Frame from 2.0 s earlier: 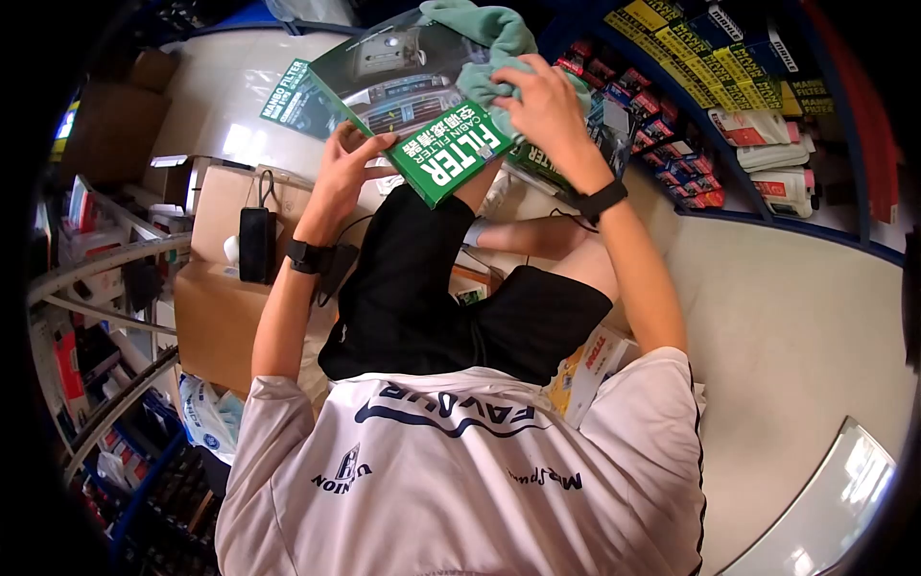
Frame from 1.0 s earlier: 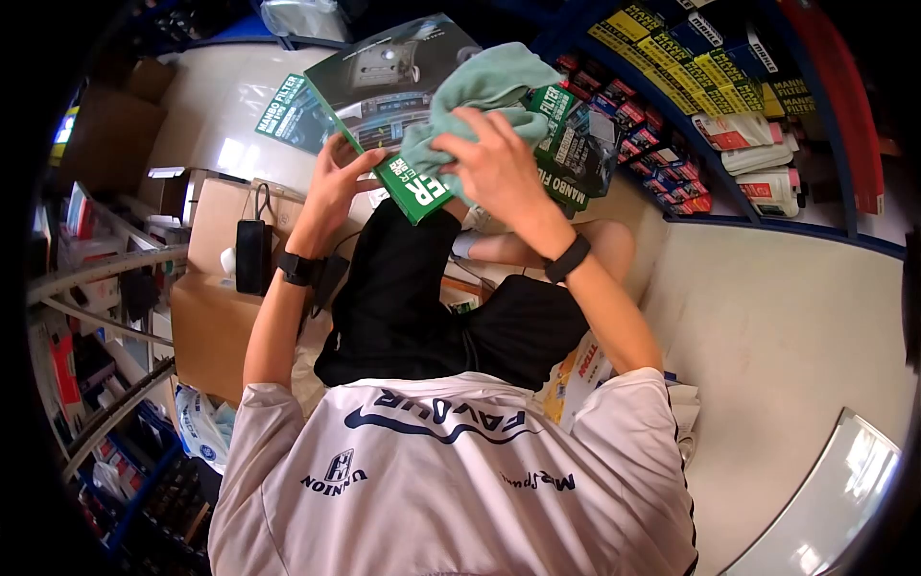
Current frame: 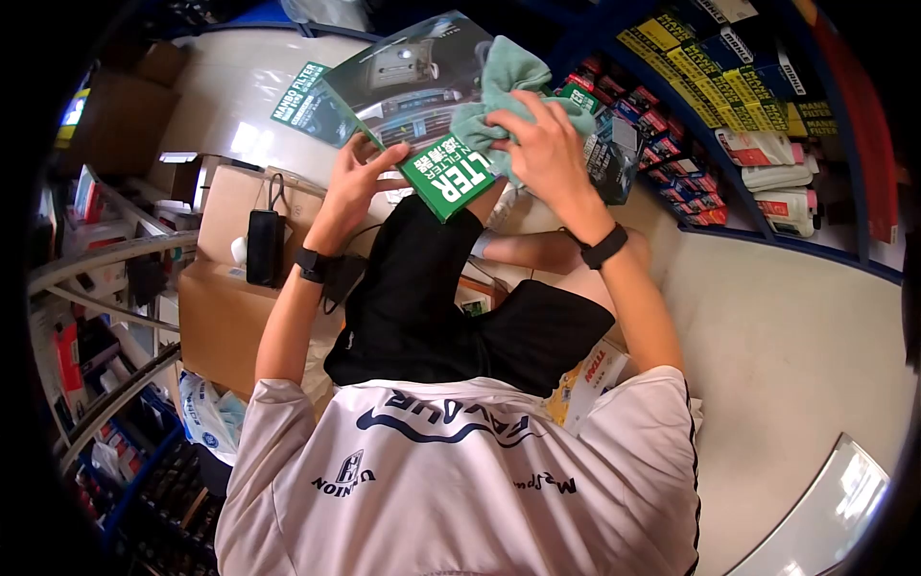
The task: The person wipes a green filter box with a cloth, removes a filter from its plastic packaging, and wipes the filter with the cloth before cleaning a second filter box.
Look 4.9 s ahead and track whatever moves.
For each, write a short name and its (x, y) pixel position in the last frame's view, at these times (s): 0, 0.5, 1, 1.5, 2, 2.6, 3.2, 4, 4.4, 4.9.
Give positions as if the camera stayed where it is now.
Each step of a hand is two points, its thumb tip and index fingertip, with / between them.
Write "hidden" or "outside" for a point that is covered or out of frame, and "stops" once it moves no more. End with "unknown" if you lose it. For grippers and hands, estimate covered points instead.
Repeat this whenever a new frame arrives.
green cabin filter box: (432, 109) (435, 108) (446, 107) (445, 111) (443, 118) (439, 106) (456, 103) (458, 122) (450, 118) (440, 123)
light green cloth: (509, 95) (536, 102) (482, 52) (464, 52) (468, 80) (471, 62) (487, 38) (495, 78) (487, 80) (479, 78)
left hand: (398, 144)/(397, 132) (404, 137)/(396, 121) (401, 131)/(385, 106) (399, 135)/(389, 116) (409, 148)/(400, 129) (432, 171)/(404, 113) (433, 169)/(407, 109) (420, 177)/(384, 120) (459, 215)/(479, 189) (432, 203)/(465, 183)
right hand: (505, 138)/(486, 121) (546, 121)/(544, 101) (493, 70)/(486, 49) (472, 65)/(462, 44) (479, 144)/(463, 125) (492, 114)/(473, 98) (490, 54)/(485, 31) (493, 147)/(475, 126) (487, 143)/(469, 123) (478, 137)/(460, 119)

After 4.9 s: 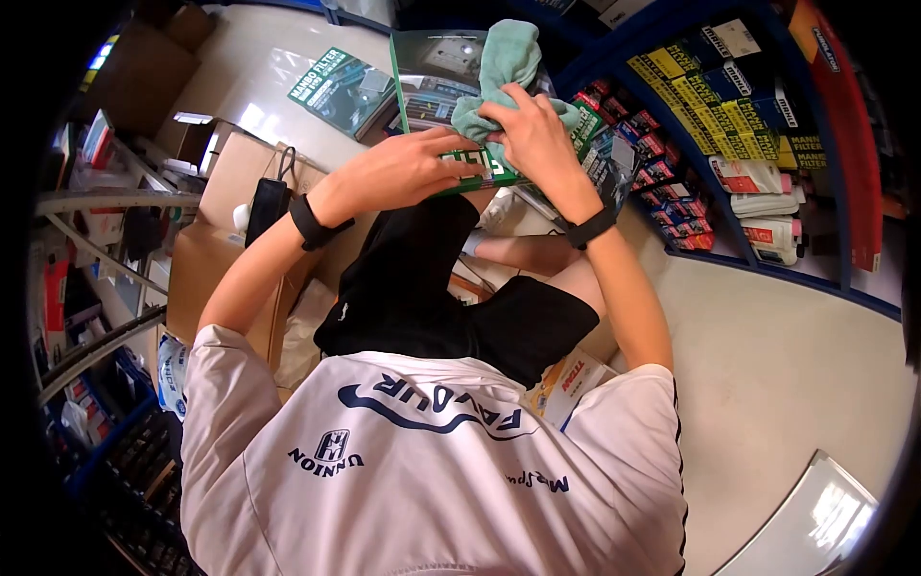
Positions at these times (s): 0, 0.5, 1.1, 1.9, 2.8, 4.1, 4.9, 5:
green cabin filter box: (469, 112) (460, 103) (467, 99) (473, 102) (471, 96) (503, 114) stops
light green cloth: (507, 79) (495, 75) (477, 48) (493, 70) (487, 74) (539, 71) (534, 65) (550, 69)
left hand: (451, 182)/(484, 168) (458, 193)/(495, 174) (450, 187)/(488, 165) (465, 195)/(497, 169) (420, 153)/(403, 89) (453, 167)/(445, 90) (441, 169)/(433, 103) (438, 168)/(433, 101)
right hand: (498, 132)/(485, 113) (501, 134)/(485, 115) (484, 62)/(466, 41) (502, 101)/(493, 77) (485, 145)/(466, 124) (532, 74)/(537, 49) (534, 78)/(535, 56) (551, 84)/(553, 62)

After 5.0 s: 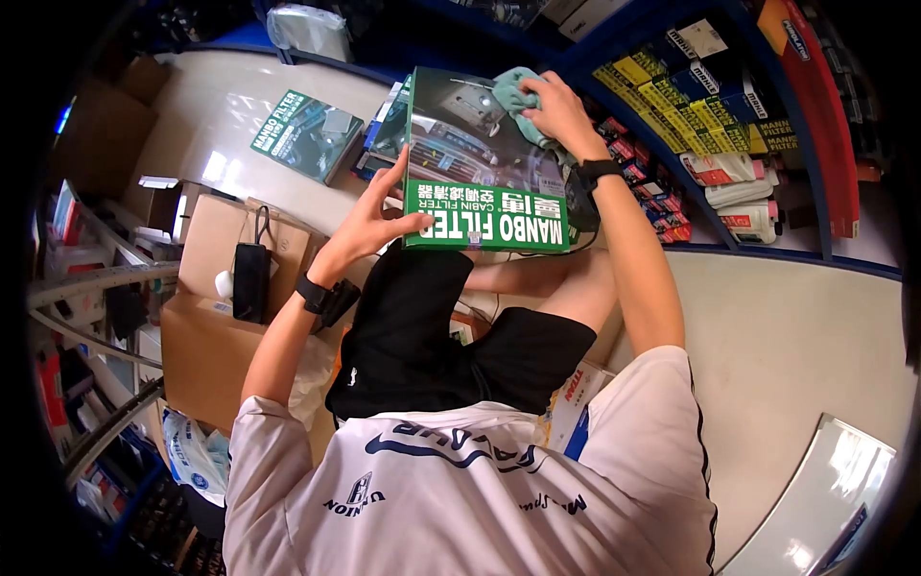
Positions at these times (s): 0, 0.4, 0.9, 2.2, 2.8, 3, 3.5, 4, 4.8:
light green cloth: (520, 98) (501, 111) (449, 113) (482, 115) (540, 135) (525, 139) (479, 140) (451, 99) (501, 85)
left hand: (423, 223)/(407, 151) (435, 218)/(412, 141) (432, 222)/(410, 147) (433, 224)/(426, 165) (436, 220)/(413, 152) (429, 218)/(405, 153) (422, 218)/(410, 168) (435, 220)/(426, 170) (436, 226)/(414, 168)
right hand: (522, 114)/(523, 90) (498, 124)/(499, 99) (441, 147)/(432, 115) (449, 171)/(447, 149) (541, 172)/(533, 152) (514, 194)/(506, 175) (477, 214)/(454, 200) (439, 134)/(420, 112) (506, 93)/(505, 72)

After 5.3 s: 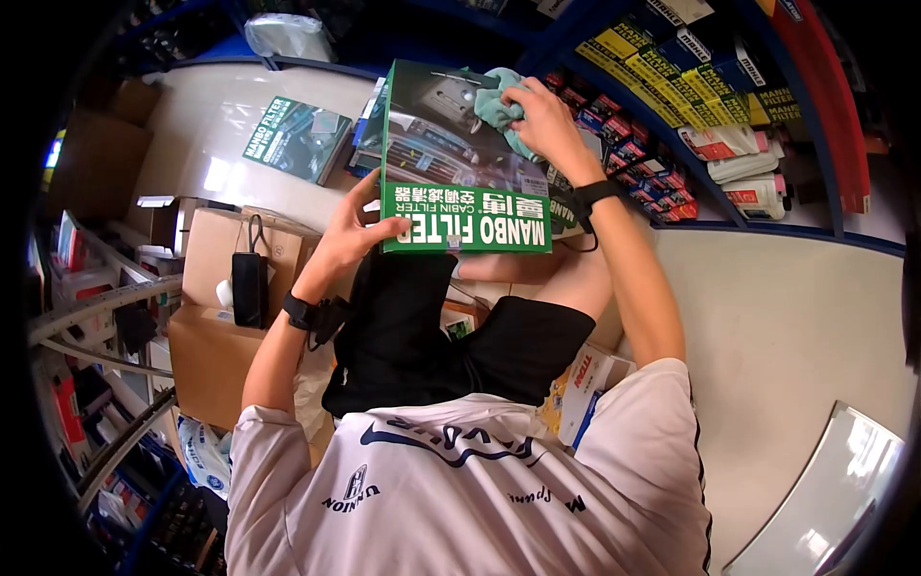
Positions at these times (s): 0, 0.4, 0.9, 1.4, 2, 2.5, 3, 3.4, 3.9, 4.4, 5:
green cabin filter box: (463, 158) (467, 161) (461, 158) (457, 150) (459, 154) (462, 159) (462, 159) (465, 161) (458, 156) (454, 122) (433, 82)
light green cloth: (501, 104) (510, 127) (496, 125) (497, 97) (501, 89) (498, 121) (430, 104) (423, 118) (452, 119) (528, 102) (550, 125)
left hand: (408, 221)/(390, 167) (408, 226)/(392, 167) (407, 226)/(381, 148) (406, 220)/(381, 147) (406, 225)/(376, 154) (413, 227)/(379, 151) (416, 228)/(386, 157) (414, 230)/(385, 161) (423, 225)/(411, 188) (407, 179)/(395, 143) (361, 117)/(356, 81)
right hand: (513, 123)/(508, 102) (512, 187)/(500, 167) (504, 188)/(490, 176) (507, 119)/(497, 97) (511, 106)/(507, 85) (497, 179)/(476, 161) (416, 138)/(400, 113) (427, 142)/(411, 120) (479, 174)/(458, 156) (540, 131)/(539, 105) (567, 136)/(578, 115)

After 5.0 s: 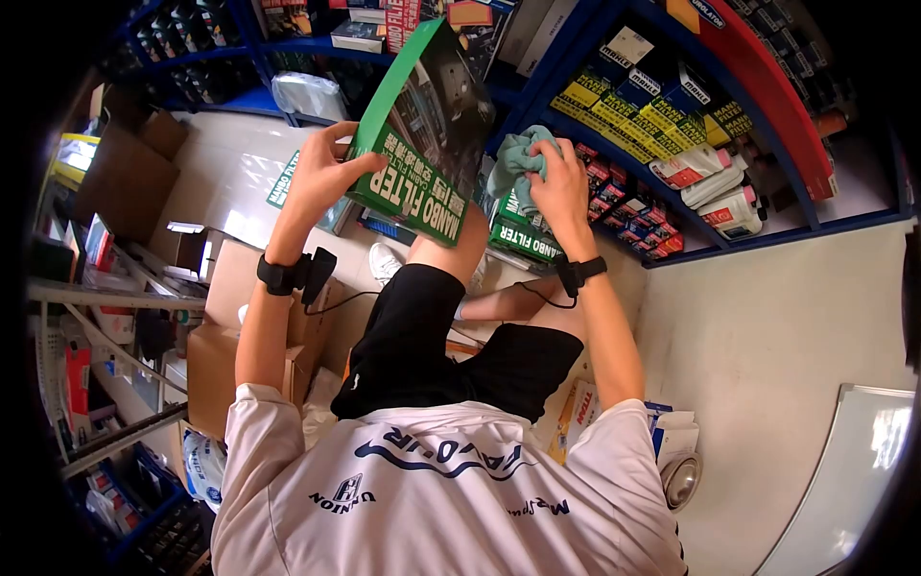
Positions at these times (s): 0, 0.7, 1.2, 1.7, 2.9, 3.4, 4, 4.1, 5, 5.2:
green cabin filter box: (426, 132) (450, 115) (460, 103) (431, 98) (422, 104) (422, 111) (435, 114) (429, 117) (445, 130) (454, 145)
light green cloth: (518, 164) (511, 120) (461, 72) (454, 52) (398, 71) (496, 43) (406, 92) (411, 80) (538, 80) (544, 91)
left hand: (378, 156)/(373, 132) (421, 150)/(401, 108) (437, 148)/(410, 123) (404, 153)/(382, 123) (386, 164)/(369, 143) (388, 162)/(372, 129) (392, 172)/(373, 140) (385, 174)/(368, 141) (391, 191)/(385, 137) (399, 205)/(399, 145)
right hand: (533, 172)/(538, 153) (519, 144)/(527, 119) (486, 100)/(465, 72) (462, 76)/(436, 60) (434, 97)/(403, 81) (520, 48)/(497, 33) (449, 117)/(419, 96) (444, 104)/(414, 84) (551, 93)/(550, 71) (557, 108)/(560, 86)

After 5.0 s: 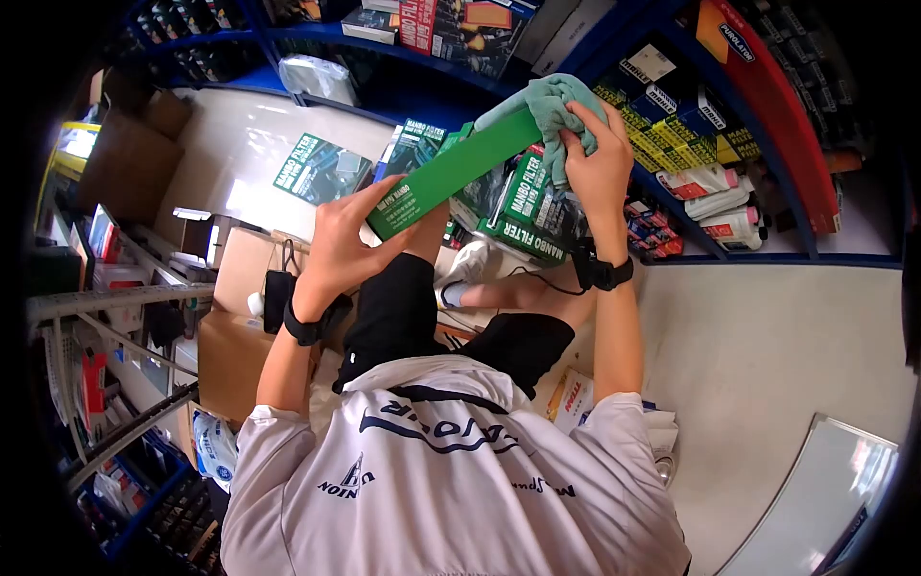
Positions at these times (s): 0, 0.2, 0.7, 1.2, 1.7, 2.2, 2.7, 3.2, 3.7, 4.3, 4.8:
green cabin filter box: (460, 167) (468, 182) (469, 194) (474, 205) (475, 205) (443, 212) (421, 210) (421, 214) (424, 212) (427, 207) (420, 212)
light green cloth: (555, 115) (560, 125) (571, 138) (576, 148) (587, 168) (553, 163) (502, 166) (441, 177) (409, 160) (460, 164) (394, 163)
left hand: (408, 227)/(402, 174) (416, 242)/(416, 185) (420, 275)/(421, 213) (448, 231)/(469, 187) (397, 208)/(390, 211) (360, 232)/(355, 230) (356, 244)/(348, 241) (373, 256)/(356, 207) (376, 259)/(360, 211) (381, 257)/(374, 225) (381, 257)/(373, 232)
right hand: (567, 129)/(568, 107) (571, 143)/(576, 122) (581, 156)/(589, 133) (583, 167)/(587, 146) (590, 182)/(595, 163) (548, 173)/(555, 155) (516, 181)/(513, 147) (424, 226)/(411, 196) (398, 190)/(381, 172) (478, 170)/(464, 147) (395, 205)/(375, 180)

